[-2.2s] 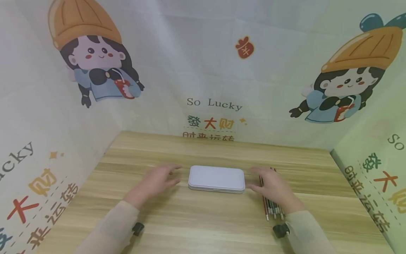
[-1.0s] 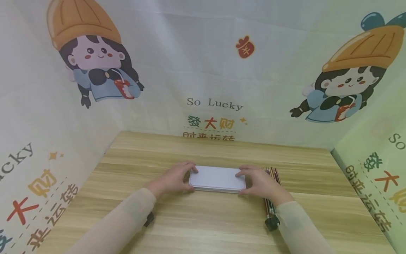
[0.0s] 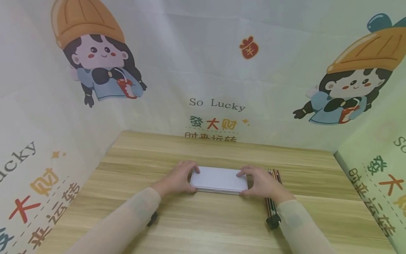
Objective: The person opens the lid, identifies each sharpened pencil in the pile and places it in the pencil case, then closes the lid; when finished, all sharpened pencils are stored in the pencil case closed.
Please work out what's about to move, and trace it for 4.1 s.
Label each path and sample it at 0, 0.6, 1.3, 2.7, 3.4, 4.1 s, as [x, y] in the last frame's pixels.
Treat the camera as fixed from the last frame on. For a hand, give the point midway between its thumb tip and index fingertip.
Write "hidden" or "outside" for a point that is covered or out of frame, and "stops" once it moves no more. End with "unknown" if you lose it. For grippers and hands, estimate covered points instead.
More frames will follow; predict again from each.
white pencil case: [219, 180] [219, 181] [219, 181] [218, 174] [219, 171] [219, 170]
right hand: [232, 180] [232, 180] [232, 180] [237, 155] stops

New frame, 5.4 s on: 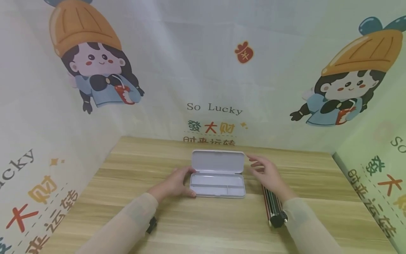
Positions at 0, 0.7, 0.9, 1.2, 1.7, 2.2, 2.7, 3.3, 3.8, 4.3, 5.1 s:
dark sharpened pencil: hidden hidden hidden hidden hidden hidden hidden [286, 194] [282, 196] [271, 190] [252, 185]
right hand: [241, 160] [257, 170] [261, 173] [268, 179] [270, 184] [269, 185] [269, 183] [269, 183] [263, 182] [253, 182] [236, 178]

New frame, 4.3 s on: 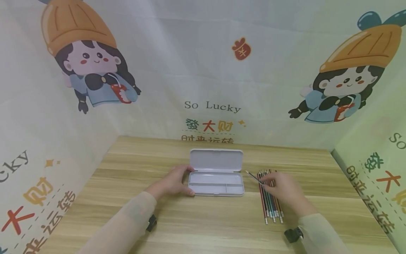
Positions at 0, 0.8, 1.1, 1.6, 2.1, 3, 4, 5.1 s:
dark sharpened pencil: [270, 188] [250, 183] [242, 181] [229, 179] [219, 179] [216, 181] stops
right hand: [252, 180] [235, 177] [229, 176] [217, 176] [207, 176] [215, 174] [241, 180] [260, 180]

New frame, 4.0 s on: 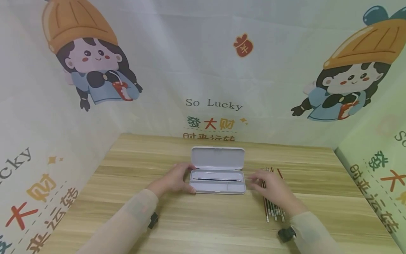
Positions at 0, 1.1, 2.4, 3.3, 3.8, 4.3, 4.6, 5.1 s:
red sharpened pencil: hidden hidden hidden [277, 190] [275, 187] [268, 185] [261, 183] [247, 181]
right hand: [242, 178] [261, 178] [262, 182] [262, 180] [262, 178] [255, 179] [249, 178] [236, 176]

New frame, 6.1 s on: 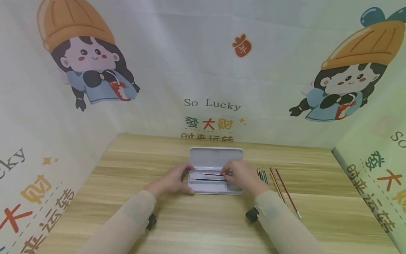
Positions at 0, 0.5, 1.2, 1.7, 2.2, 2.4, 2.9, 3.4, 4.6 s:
red sharpened pencil: [228, 176] [218, 178] stops
right hand: [217, 173] [211, 173] [209, 174] [221, 173] [235, 176] [239, 177] [250, 179] [257, 180] [258, 179]

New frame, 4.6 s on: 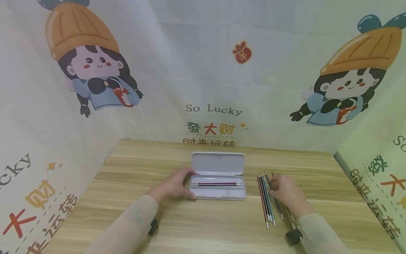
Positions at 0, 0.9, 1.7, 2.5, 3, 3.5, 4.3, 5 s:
blue sharpened pencil: [273, 195] [273, 192] [261, 188] [243, 187] [234, 184] [227, 181] [219, 184] [218, 184]
right hand: [260, 183] [258, 182] [247, 183] [231, 183] [222, 180] [216, 178] [209, 179] [215, 177]

